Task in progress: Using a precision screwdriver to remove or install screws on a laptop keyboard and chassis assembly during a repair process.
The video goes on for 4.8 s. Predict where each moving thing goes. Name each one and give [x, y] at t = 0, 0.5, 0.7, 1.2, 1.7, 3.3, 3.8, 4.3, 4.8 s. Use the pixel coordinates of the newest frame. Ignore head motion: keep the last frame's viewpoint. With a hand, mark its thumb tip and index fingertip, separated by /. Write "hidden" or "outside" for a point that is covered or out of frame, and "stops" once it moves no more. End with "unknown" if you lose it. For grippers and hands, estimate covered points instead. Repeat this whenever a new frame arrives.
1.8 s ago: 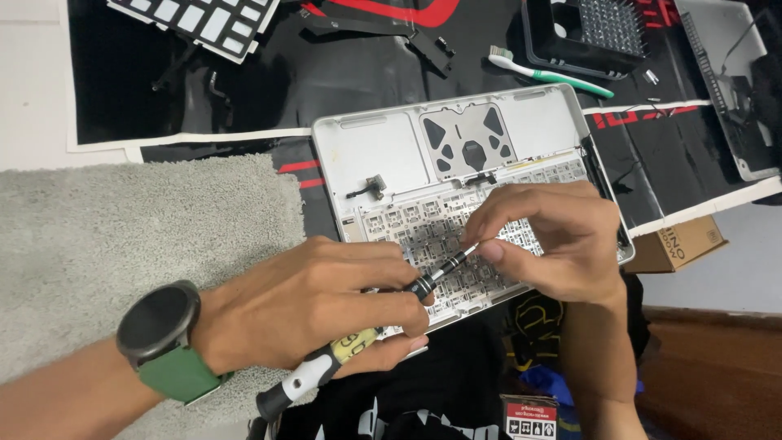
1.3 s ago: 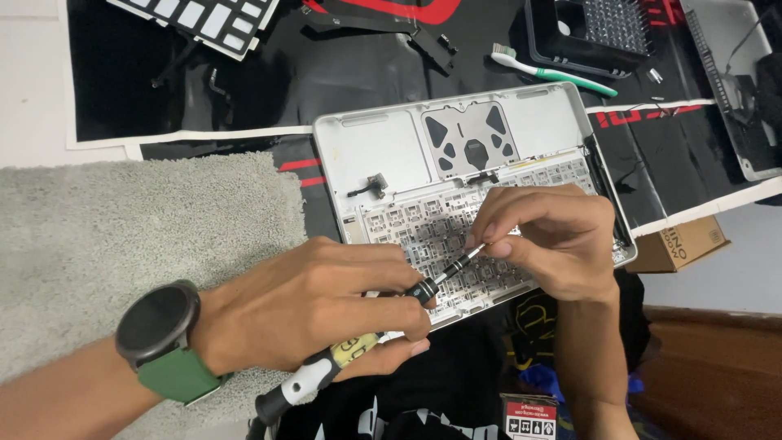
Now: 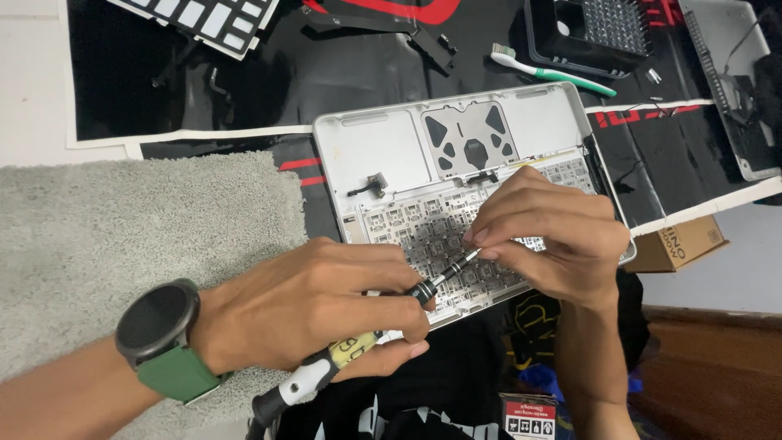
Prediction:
precision screwdriver with yellow label: [352, 348] [353, 338] [352, 283] [372, 216] [412, 225] [386, 239] hidden hidden hidden
left hand: [427, 335]/[402, 332] [426, 331]/[410, 323] [400, 291]/[413, 265] [384, 262]/[408, 212] [414, 260]/[410, 213] [414, 271]/[404, 221] [399, 275]/[402, 200] [400, 272]/[402, 188] [353, 255]/[364, 245]
right hand: [474, 254]/[477, 241] [478, 254]/[491, 223] [399, 294]/[416, 250] [338, 315]/[321, 298] [426, 225]/[481, 121] unknown

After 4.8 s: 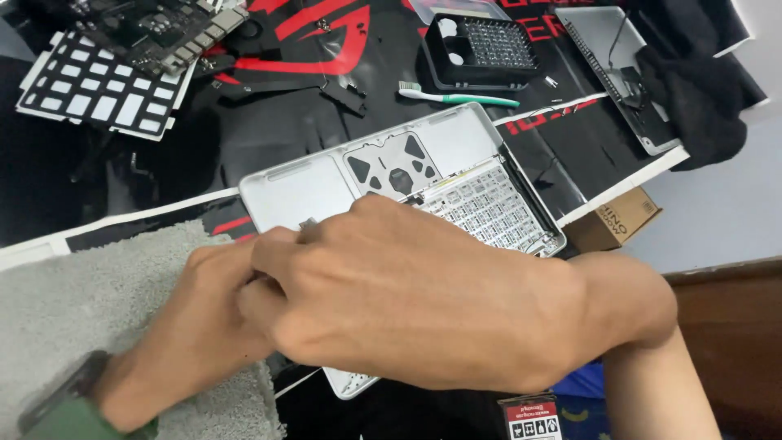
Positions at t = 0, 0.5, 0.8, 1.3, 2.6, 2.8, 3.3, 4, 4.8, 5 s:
precision screwdriver with yellow label: hidden [299, 250] [221, 185] [243, 192] [267, 248] [266, 249] [261, 236] [263, 232] [271, 226] [270, 227]
small connector board with black cable: hidden hidden [291, 238] [301, 233] [311, 265] [312, 267] [306, 263] [310, 261] stops
left hand: [287, 302]/[294, 291] [320, 272]/[315, 271] [254, 214]/[282, 200] [308, 249]/[271, 232] [315, 276]/[289, 240] [317, 276]/[288, 240] [309, 267]/[285, 247] [313, 269]/[282, 252] [316, 272]/[274, 252] [316, 273]/[275, 256]
right hand: [337, 290]/[316, 302] [301, 274]/[227, 177] [345, 202]/[326, 189] [322, 235]/[308, 224] [338, 272]/[324, 252] [339, 268]/[325, 253] [327, 257]/[322, 247] [327, 253]/[323, 244] [324, 252]/[325, 250] [327, 253]/[330, 252]

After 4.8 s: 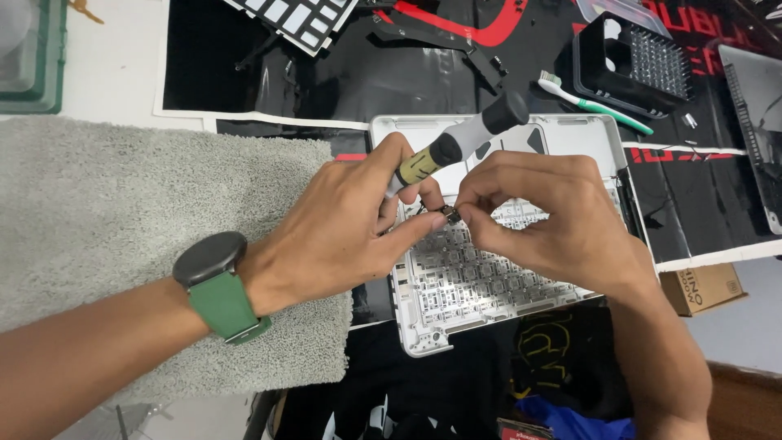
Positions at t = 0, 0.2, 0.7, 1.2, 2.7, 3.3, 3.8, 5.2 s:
precision screwdriver with yellow label: [418, 166] [418, 167] [404, 135] [410, 107] [386, 147] [384, 149] [380, 155] [380, 188]
small connector board with black cable: [450, 214] [450, 215] [434, 188] [435, 188] hidden hidden hidden hidden
left hand: [443, 226]/[412, 193] [443, 227]/[413, 197] [429, 195]/[403, 175] [416, 143]/[429, 163] [441, 193]/[440, 178] [442, 194]/[439, 182] [443, 196]/[438, 181] [451, 239]/[443, 196]
right hand: [458, 209]/[461, 208] [459, 211]/[462, 211] [482, 197]/[482, 206] [496, 238]/[490, 245] [492, 241]/[482, 247] [486, 245]/[497, 233] [491, 230]/[501, 228] [500, 235]/[502, 229]

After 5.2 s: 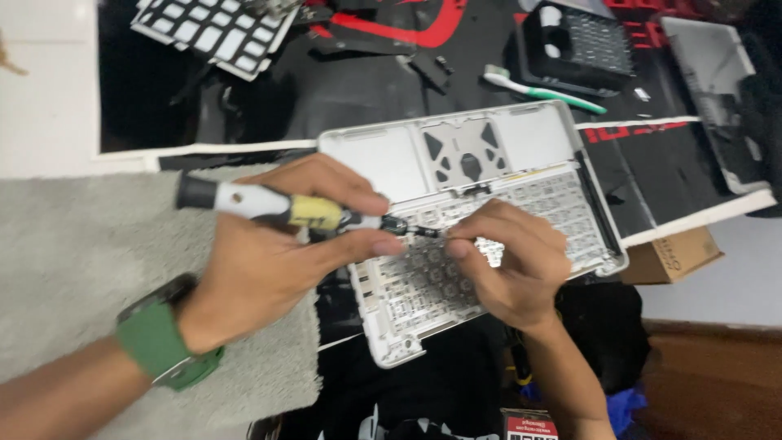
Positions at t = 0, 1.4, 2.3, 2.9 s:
precision screwdriver with yellow label: [314, 213] [383, 214] [432, 165] [427, 168]
left hand: [392, 253]/[379, 212] [401, 258]/[386, 218] [386, 229]/[394, 200] [373, 221]/[384, 211]
right hand: [450, 240]/[455, 232] [362, 220]/[356, 139] [418, 175]/[465, 91] [414, 173]/[455, 95]

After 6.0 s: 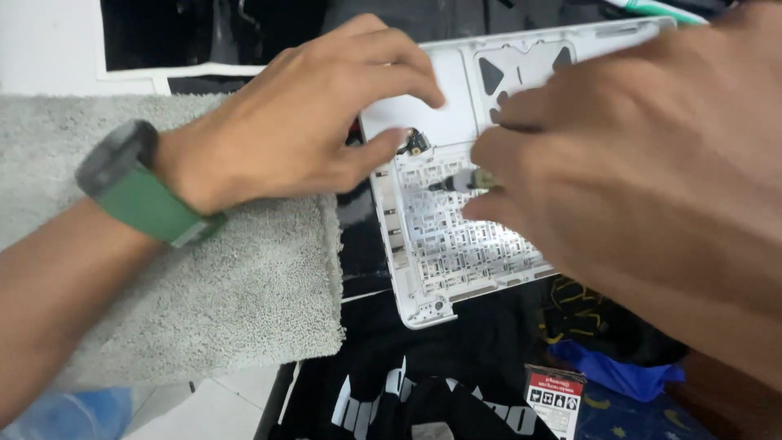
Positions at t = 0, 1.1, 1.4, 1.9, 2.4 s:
small connector board with black cable: [415, 143] [483, 193] [494, 208] [489, 200] [484, 183]
left hand: [404, 144]/[439, 104] [471, 215]/[480, 174] [481, 217]/[492, 196] [479, 205]/[489, 185] [473, 201]/[489, 166]
right hand: [509, 198]/[563, 188] [478, 211]/[489, 179] [495, 203]/[515, 187] [491, 184]/[512, 187] [497, 185]/[516, 179]

